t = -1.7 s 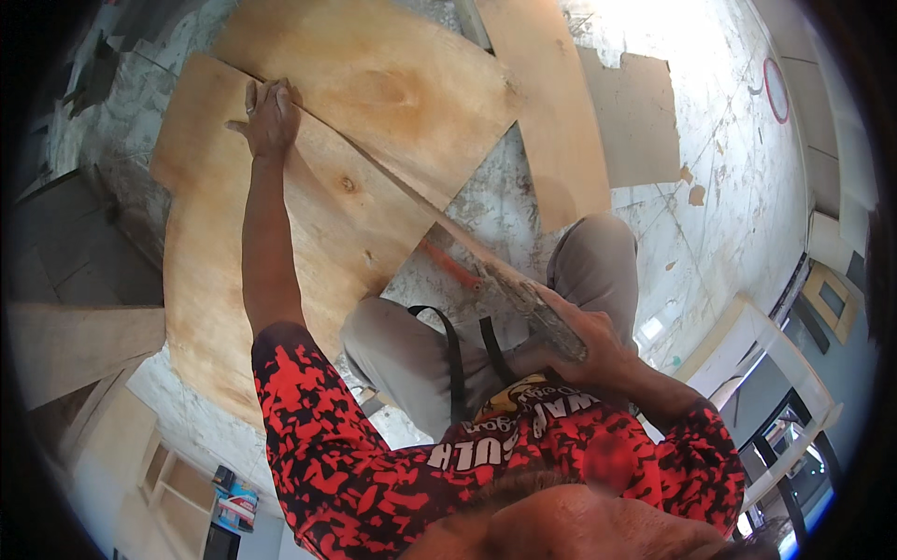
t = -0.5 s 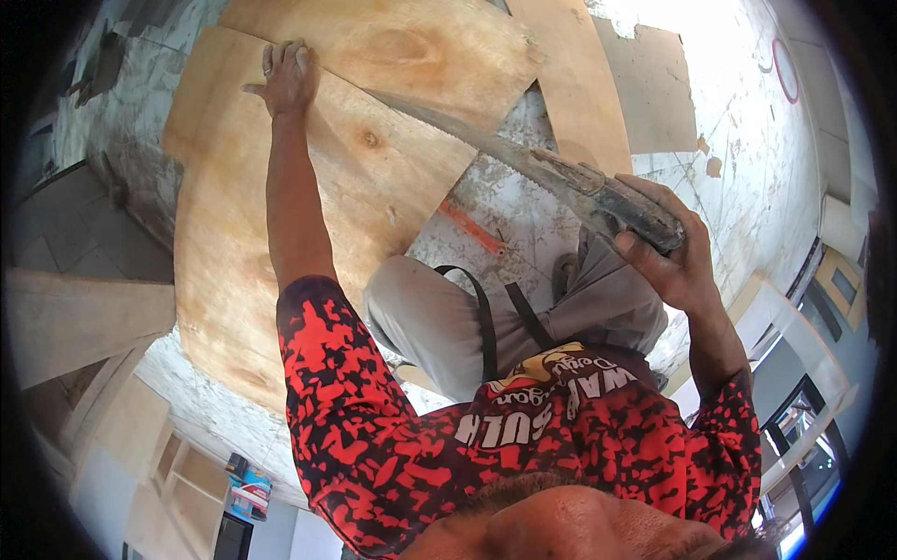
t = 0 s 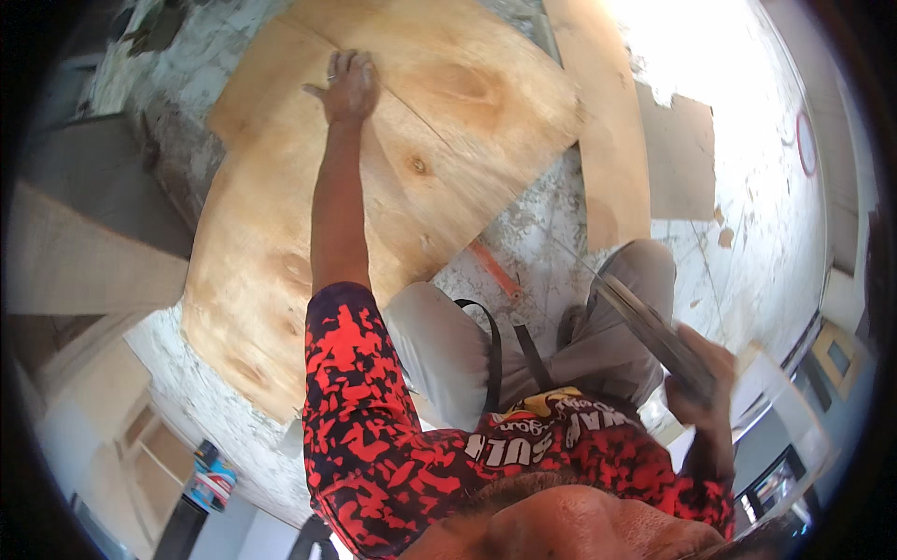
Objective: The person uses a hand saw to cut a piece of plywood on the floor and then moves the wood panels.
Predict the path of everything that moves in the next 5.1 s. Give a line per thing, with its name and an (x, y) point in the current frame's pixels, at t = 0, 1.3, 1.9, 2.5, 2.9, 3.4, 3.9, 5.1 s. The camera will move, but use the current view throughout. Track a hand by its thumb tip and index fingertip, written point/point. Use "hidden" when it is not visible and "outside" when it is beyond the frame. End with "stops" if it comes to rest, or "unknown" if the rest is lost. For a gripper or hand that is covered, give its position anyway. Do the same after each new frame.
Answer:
hand saw: (605, 283) (637, 204) (669, 196) (764, 217) (833, 332) (678, 382) (661, 371) (597, 291)
large notched plywood sheet: (315, 224) (339, 243) (260, 335) (193, 439) (306, 523) (406, 457) (435, 394) (357, 282)
small plywood offcut: (469, 87) (462, 64) (460, 44) (160, 225) outside (714, 387) (681, 272) (472, 104)
left hand: (370, 66)/(367, 55) (476, 192)/(461, 155) (326, 204)/(302, 162) unknown
right hand: (674, 378)/(687, 331) (621, 245)/(640, 223) (655, 241)/(672, 225) (724, 307)/(750, 284) (737, 397)/(756, 377) (685, 460)/(724, 429) (675, 435)/(704, 414) (619, 337)/(626, 309)

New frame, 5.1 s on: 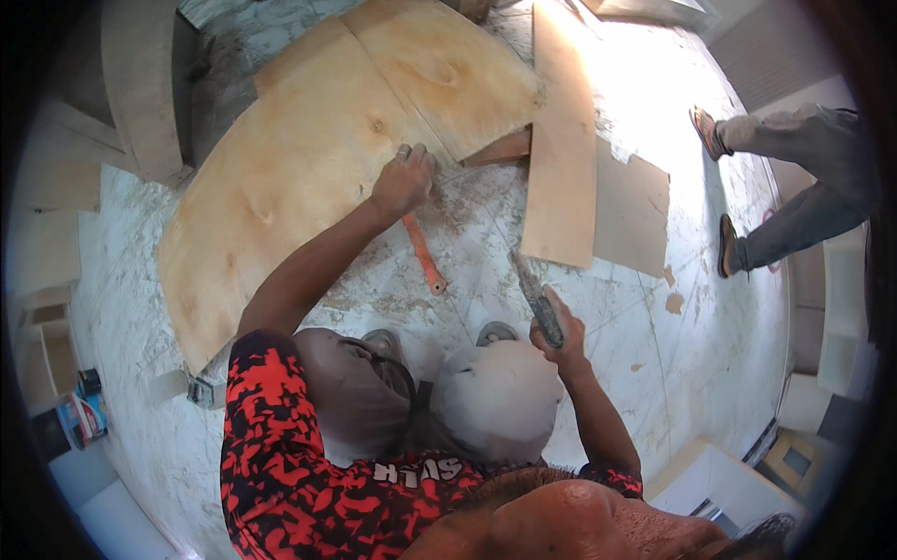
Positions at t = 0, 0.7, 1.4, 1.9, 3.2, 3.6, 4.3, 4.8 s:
hand saw: (519, 263) (485, 212) (456, 198) (435, 166) (422, 139) (438, 161) (439, 114) (418, 97)
large notched plywood sheet: (301, 182) (288, 160) (286, 163) (282, 157) (285, 151) (279, 155) (276, 169) (277, 191)
small plywood offcut: (448, 73) (419, 66) (427, 82) (422, 81) (435, 94) (432, 93) (433, 79) (420, 77)
left hand: (429, 177)/(428, 164) (383, 149)/(372, 119) (382, 161)/(374, 127) (377, 154)/(369, 124) (375, 145)/(369, 116) (376, 147)/(369, 119) (406, 190)/(393, 156) (267, 185)/(253, 183)
right hand: (539, 327)/(549, 288) (519, 273)/(522, 233) (492, 257)/(490, 223) (471, 231)/(472, 194) (467, 207)/(465, 175) (469, 212)/(469, 181) (478, 171)/(486, 135) (468, 148)/(474, 111)

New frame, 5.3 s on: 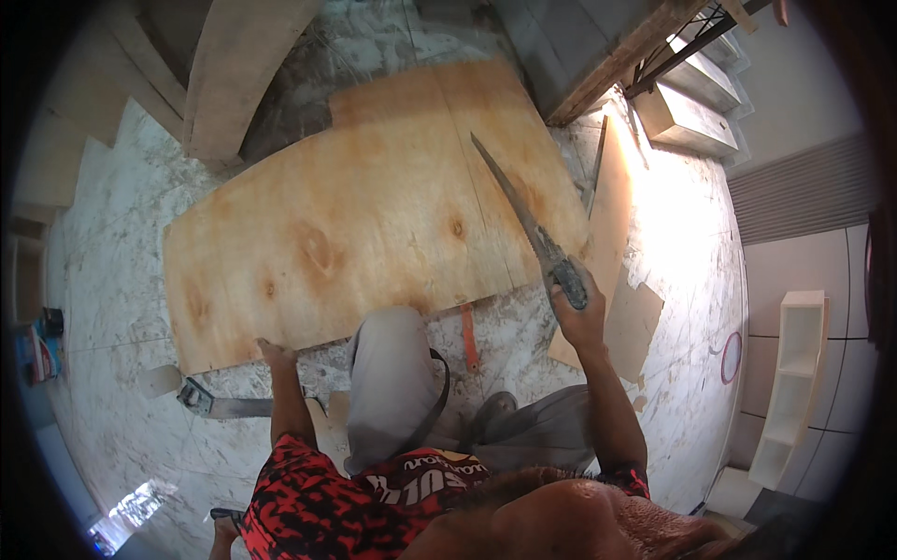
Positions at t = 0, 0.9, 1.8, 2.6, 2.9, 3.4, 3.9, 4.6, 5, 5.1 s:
hand saw: (533, 228) (548, 259) (557, 268) (579, 304) (552, 307) (552, 297) (541, 283) (530, 275) (534, 261) (533, 296)
large notched plywood sheet: (350, 231) (373, 221) (376, 195) stops
small plywood offcut: (516, 175) (551, 196) (536, 174) (536, 174) (532, 186) (525, 195) (520, 206) stops
left hand: (256, 338)/(270, 338) (272, 314)/(285, 313) unknown
right hand: (559, 290)/(569, 260) (556, 319)/(569, 291) (569, 331)/(583, 299) (589, 368)/(603, 340) (572, 383)/(583, 354) (563, 372)/(581, 337) (540, 349)/(562, 311) (525, 341)/(549, 303) (524, 327)/(548, 289) (536, 371)/(557, 329)

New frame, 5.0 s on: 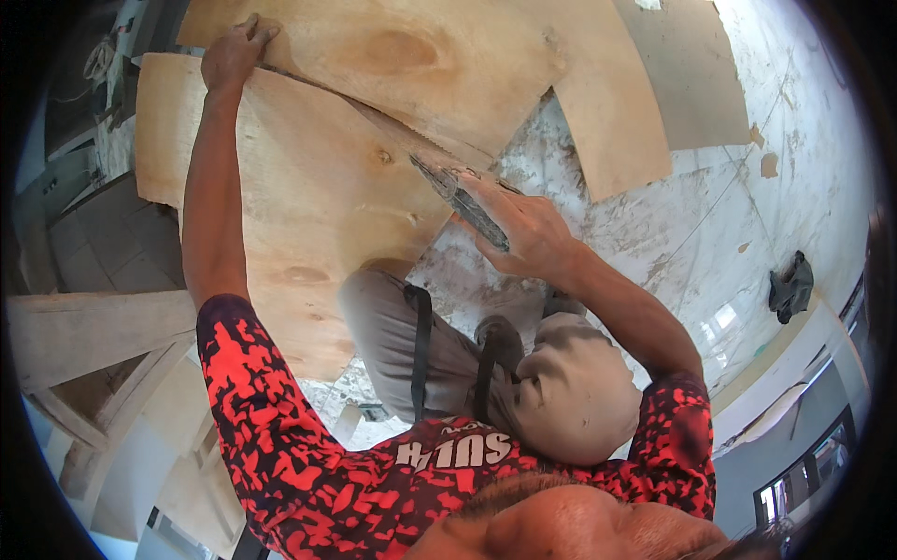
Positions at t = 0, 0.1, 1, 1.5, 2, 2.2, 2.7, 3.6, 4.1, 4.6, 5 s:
hand saw: (423, 157) (473, 192) (491, 193) (517, 209) (531, 219) (437, 148) (421, 140) (492, 192) (506, 195) (532, 209) (525, 217)
left hand: (273, 25)/(252, 14) (275, 31)/(253, 19) (275, 34)/(253, 27) (269, 35)/(248, 25) (282, 30)/(260, 20) (281, 29)/(258, 17) (287, 28)/(266, 15) (285, 31)/(265, 18) (283, 34)/(260, 22) (290, 34)/(269, 21) (287, 42)/(263, 29)
right hand: (494, 243)/(475, 178) (553, 285)/(535, 222) (566, 271)/(536, 211) (570, 281)/(559, 221) (597, 305)/(583, 248) (502, 230)/(490, 174) (483, 221)/(477, 164) (536, 260)/(525, 205) (556, 274)/(547, 221) (577, 282)/(572, 231) (589, 300)/(580, 250)

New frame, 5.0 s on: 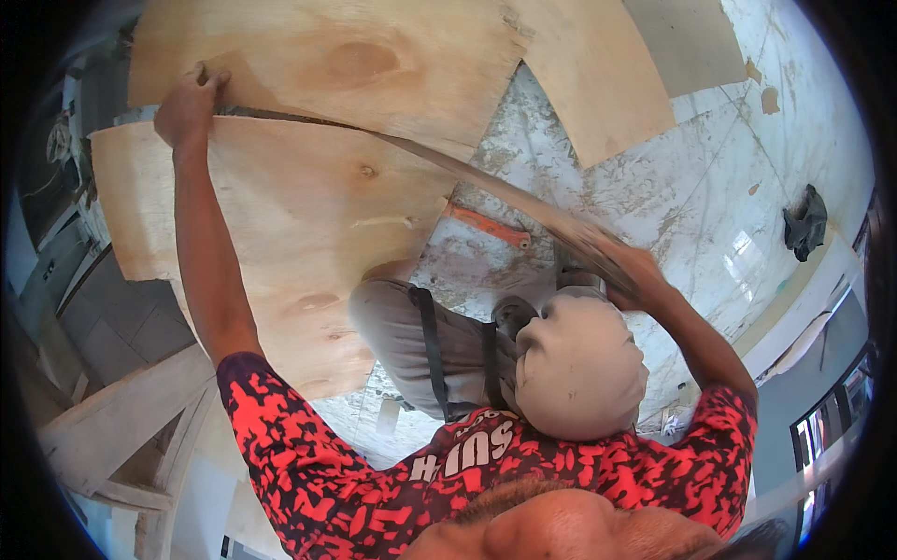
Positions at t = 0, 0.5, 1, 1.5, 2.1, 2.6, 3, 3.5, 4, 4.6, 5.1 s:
hand saw: (519, 200) (496, 191) (423, 155) (501, 179) (515, 190) (488, 176) (473, 151) (511, 184) (555, 216) (482, 170) (526, 195)
small plywood offcut: (350, 59) (347, 58) (330, 53) (347, 51) (346, 52) (341, 52) (336, 43) (339, 54) (336, 55) (317, 58) (335, 62)
left hand: (225, 73)/(198, 66) (225, 73)/(200, 66) (238, 77)/(200, 77) (342, 73)/(263, 46) (337, 74)/(268, 50) (336, 78)/(271, 50) (334, 70)/(273, 47) (336, 78)/(293, 54) (345, 97)/(292, 65) (334, 99)/(283, 68) (343, 105)/(300, 74)
right hand: (600, 280)/(583, 231) (583, 268)/(563, 215) (466, 206)/(456, 154) (569, 249)/(552, 199) (596, 268)/(586, 219) (562, 247)/(549, 198) (537, 222)/(524, 175) (591, 262)/(578, 217) (623, 291)/(617, 248) (532, 230)/(517, 182) (582, 255)/(565, 215)

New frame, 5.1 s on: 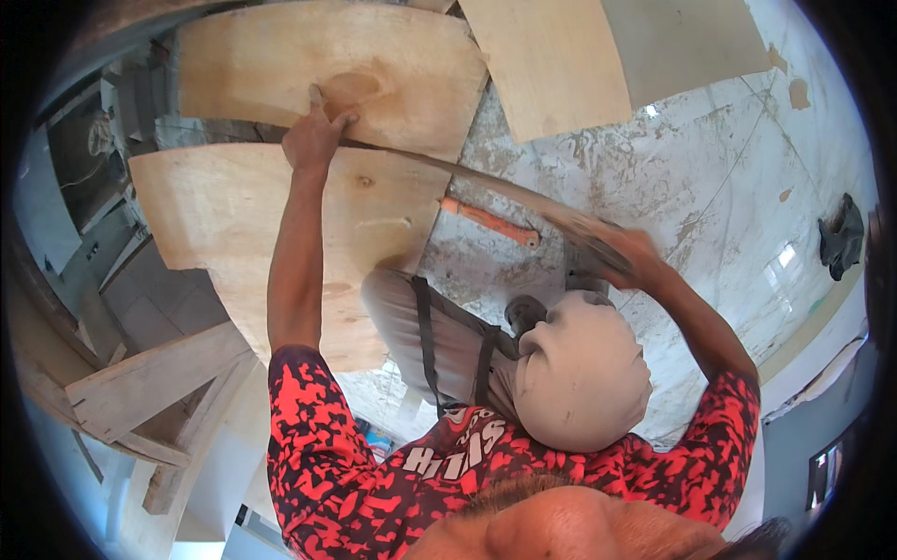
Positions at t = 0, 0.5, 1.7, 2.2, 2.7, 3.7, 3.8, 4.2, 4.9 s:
hand saw: (526, 200) (533, 209) (481, 189) (503, 193) (495, 175) (454, 173) (454, 173) (454, 173) hidden
large notched plywood sheet: (304, 241) (304, 241) (304, 241) (304, 241) (304, 241) (364, 212) (357, 226) (332, 294) (307, 435)
small plywood offcut: (341, 77) (337, 81) (345, 81) (352, 76) (362, 70) (361, 22) stops
left hand: (352, 118)/(309, 91) (349, 117)/(310, 96) (341, 120)/(319, 94) (342, 119)/(324, 101) (341, 99)/(340, 107) (482, 305)/(490, 303) (498, 326)/(509, 320) (428, 381)/(439, 352) (364, 459)/(366, 440)
right hand: (587, 259)/(567, 220) (594, 266)/(576, 225) (563, 251)/(541, 208) (571, 251)/(557, 211) (558, 224)/(532, 174) (453, 109)/(457, 90) (444, 122)/(449, 104) (441, 285)/(446, 251) (369, 557)/(374, 534)

